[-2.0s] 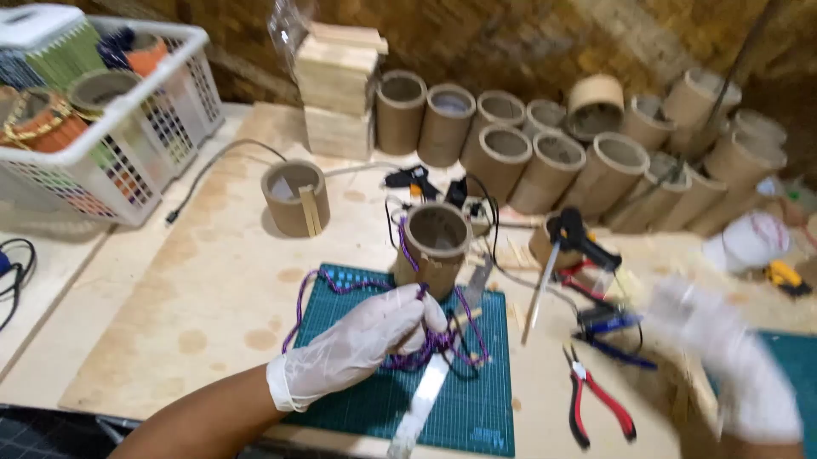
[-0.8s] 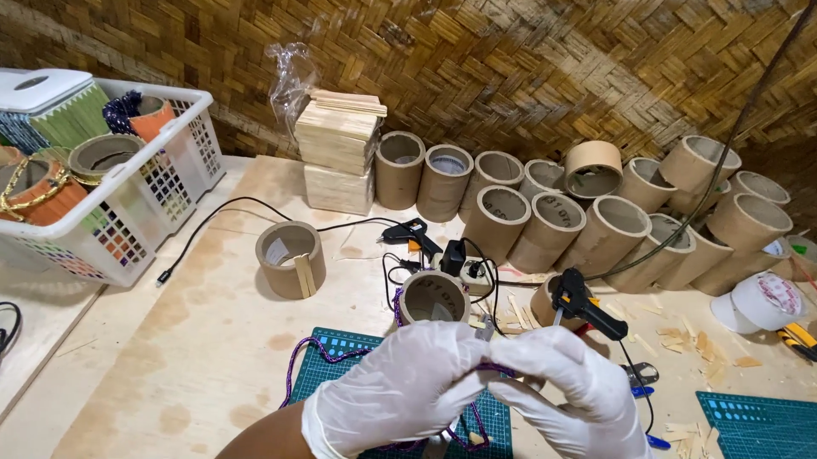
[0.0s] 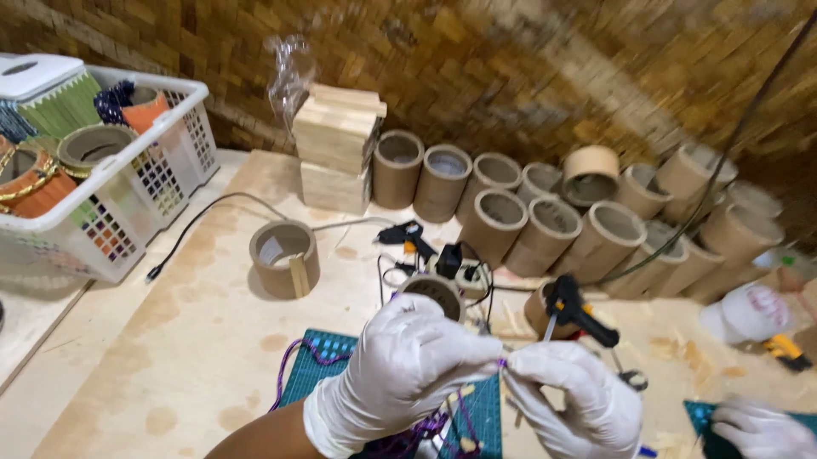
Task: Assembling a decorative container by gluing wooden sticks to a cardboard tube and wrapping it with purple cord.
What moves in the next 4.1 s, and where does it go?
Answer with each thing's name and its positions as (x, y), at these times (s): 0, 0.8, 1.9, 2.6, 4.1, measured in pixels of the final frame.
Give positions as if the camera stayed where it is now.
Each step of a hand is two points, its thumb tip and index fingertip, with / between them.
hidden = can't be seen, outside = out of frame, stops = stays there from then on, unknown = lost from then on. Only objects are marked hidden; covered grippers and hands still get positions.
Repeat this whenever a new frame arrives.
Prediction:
left hand: (501, 368)/(502, 349) (501, 374)/(505, 332) (499, 384)/(496, 366) (503, 377)/(498, 362) (492, 358)/(500, 343)
right hand: (501, 370)/(516, 361) (520, 359)/(532, 358) (506, 375)/(516, 363) (510, 377)/(514, 364) (526, 369)/(528, 353)

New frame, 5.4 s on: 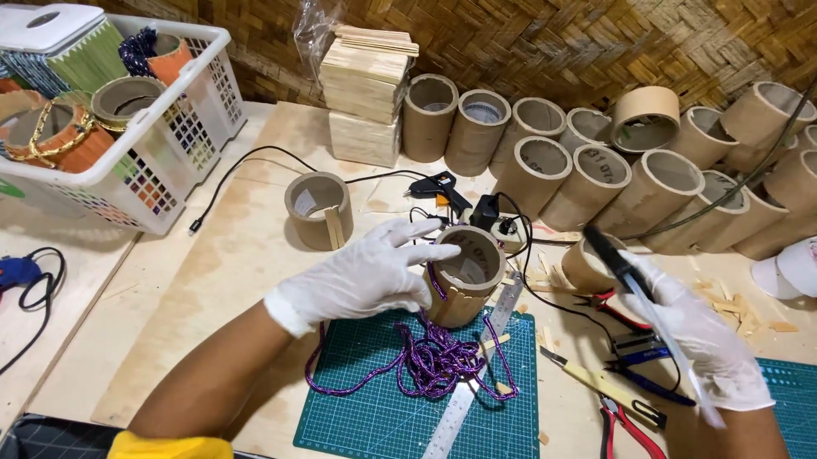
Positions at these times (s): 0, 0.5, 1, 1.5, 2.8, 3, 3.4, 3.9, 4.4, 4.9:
purple cord: (437, 360) (436, 359) (436, 356) (430, 356) (428, 352) (427, 350) stops
cardboard tube covered with wooden sticks: (462, 275) (460, 273) (468, 276) (456, 276) (449, 268) (448, 265) (448, 265) (449, 268) (450, 266) (446, 261)
black glue gun with long glue stick: (615, 263) (571, 274) (551, 284) (530, 289) (535, 303) (537, 303) (532, 298) stops
left hand: (422, 313)/(421, 308) (436, 291)/(439, 293) (443, 288)/(446, 277) (449, 293)/(453, 286) stops
right hand: (617, 298)/(610, 263) (578, 306)/(568, 309) (546, 326)/(539, 310) (522, 332)/(519, 324) (558, 299)/(529, 299) (540, 332)/(535, 302) (527, 323)/(526, 300) (534, 315)/(524, 295) (519, 314)/(515, 308) (518, 312)/(517, 293)

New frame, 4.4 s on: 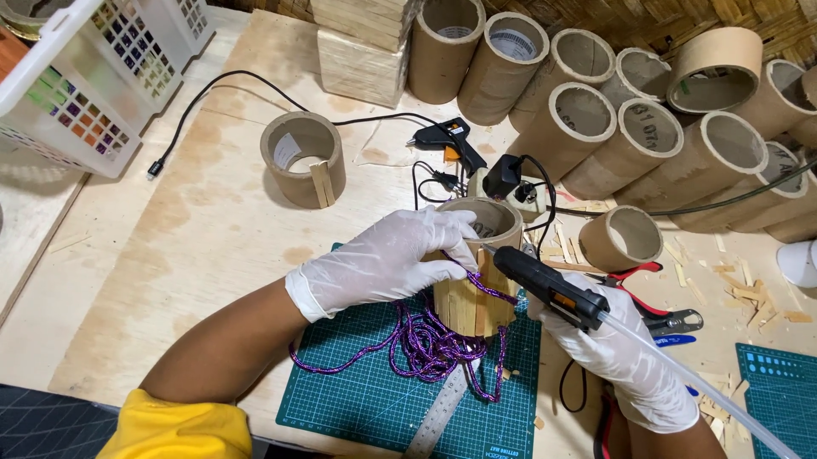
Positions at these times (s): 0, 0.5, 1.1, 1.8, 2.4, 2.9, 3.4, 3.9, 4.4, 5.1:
black glue gun with long glue stick: (553, 288) (554, 289) (553, 292) (557, 292) (565, 289) (566, 287) (567, 286) stops
left hand: (458, 278)/(471, 271) (463, 277)/(473, 270) (464, 278)/(475, 270) (462, 276)/(473, 268) (460, 271)/(469, 265) (453, 264)/(463, 261) (452, 262)/(458, 263) (452, 262)/(465, 258) (445, 258)/(454, 253) (444, 256)/(450, 249)
right hand: (539, 309)/(534, 298) (538, 304)/(538, 281) (529, 310)/(540, 277) (529, 310)/(543, 286) (532, 304)/(550, 280) (535, 303)/(557, 287) (537, 304)/(559, 291) (536, 304)/(563, 297) stops

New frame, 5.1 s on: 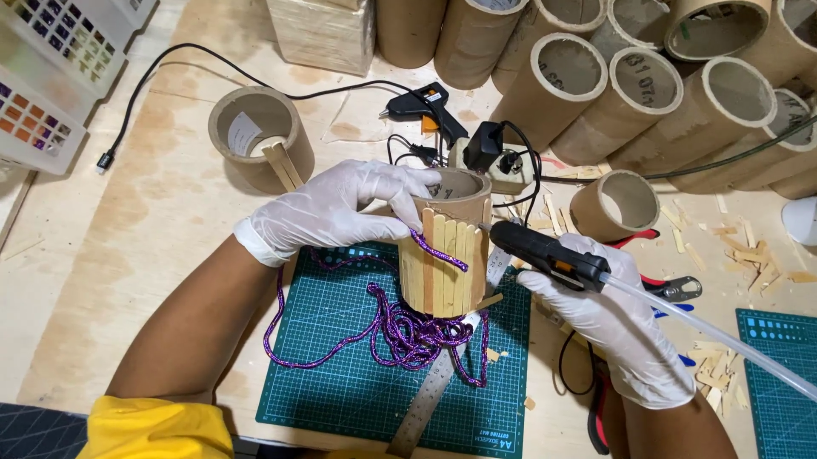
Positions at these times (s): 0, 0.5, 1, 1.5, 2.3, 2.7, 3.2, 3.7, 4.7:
black glue gun with long glue stick: (550, 256) (552, 257) (552, 259) (555, 259) (652, 235) (637, 210) stops
left hand: (412, 237)/(418, 230) (411, 234)/(418, 229) (413, 235)/(419, 231) (413, 237)/(421, 234) (411, 236)/(416, 237) (417, 242)/(420, 242) (420, 248)/(429, 248) (424, 234)/(432, 214) (429, 211)/(463, 182)
right hand: (517, 275)/(550, 271) (517, 279)/(551, 276) (517, 281)/(551, 281) (517, 284)/(553, 284) (627, 266)/(630, 259) (638, 238)/(659, 194) (473, 293)/(476, 260) (518, 254)/(528, 238) (506, 243)/(518, 226)

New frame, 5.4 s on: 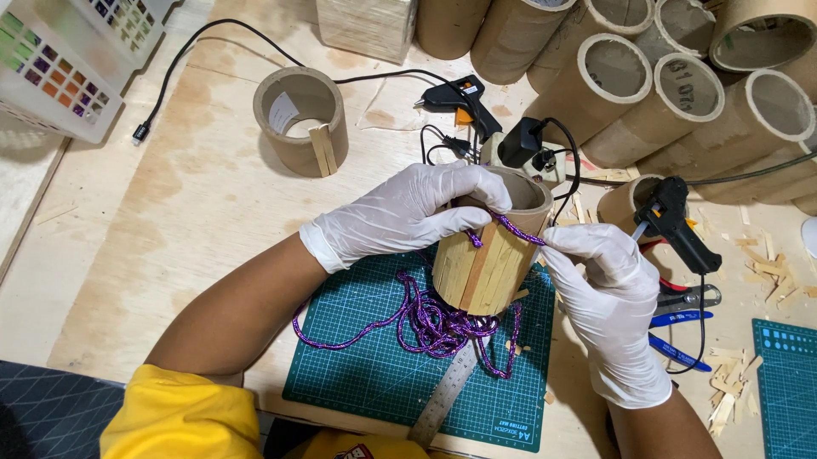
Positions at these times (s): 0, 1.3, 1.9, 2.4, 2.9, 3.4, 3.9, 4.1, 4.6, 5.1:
cardboard tube covered with wooden sticks: (490, 247) (492, 248) (491, 245) (491, 247) (491, 250) (489, 255) (492, 261) (492, 264) (494, 266) (498, 269)
left hand: (489, 214)/(508, 207) (492, 206)/(494, 208) (490, 197)/(493, 198) (488, 203)/(491, 203) (487, 217)/(492, 218) (488, 227)/(493, 229) (495, 241)/(500, 247) (498, 246)/(500, 249) (504, 253)/(506, 257) (507, 263)/(510, 268)
right hand: (543, 244)/(558, 230) (538, 242)/(549, 233) (542, 243)/(553, 229) (531, 245)/(543, 231) (549, 270)/(565, 214) (526, 271)/(528, 233) (525, 283)/(524, 242) (520, 275)/(520, 256) (510, 277)/(509, 264) (507, 277)/(515, 275)

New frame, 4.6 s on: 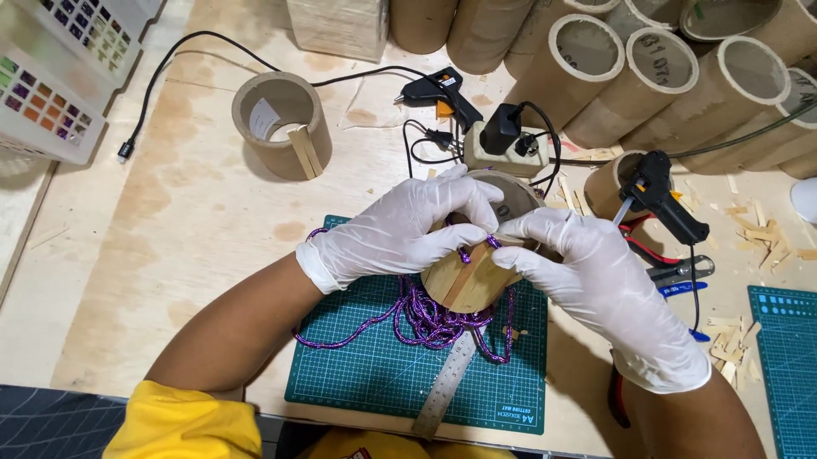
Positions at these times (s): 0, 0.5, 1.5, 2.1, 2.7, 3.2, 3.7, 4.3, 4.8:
cardboard tube covered with wooden sticks: (477, 249) (481, 252) (484, 251) (481, 243) (479, 241) (480, 241) (503, 254) stops
left hand: (484, 235)/(487, 238) (488, 244)/(492, 249) (485, 237)/(521, 193) (496, 236)/(506, 212) (489, 228)/(494, 210) (495, 233)/(501, 212) (485, 215)/(521, 171) (492, 243)/(512, 225) (498, 250)/(504, 238)
right hand: (494, 259)/(494, 247) (491, 259)/(500, 257) (492, 236)/(503, 243) (515, 237)/(504, 208) (526, 246)/(503, 202) (523, 251)/(509, 205) (557, 210)/(533, 215) (523, 278)/(519, 227) (518, 268)/(517, 242)

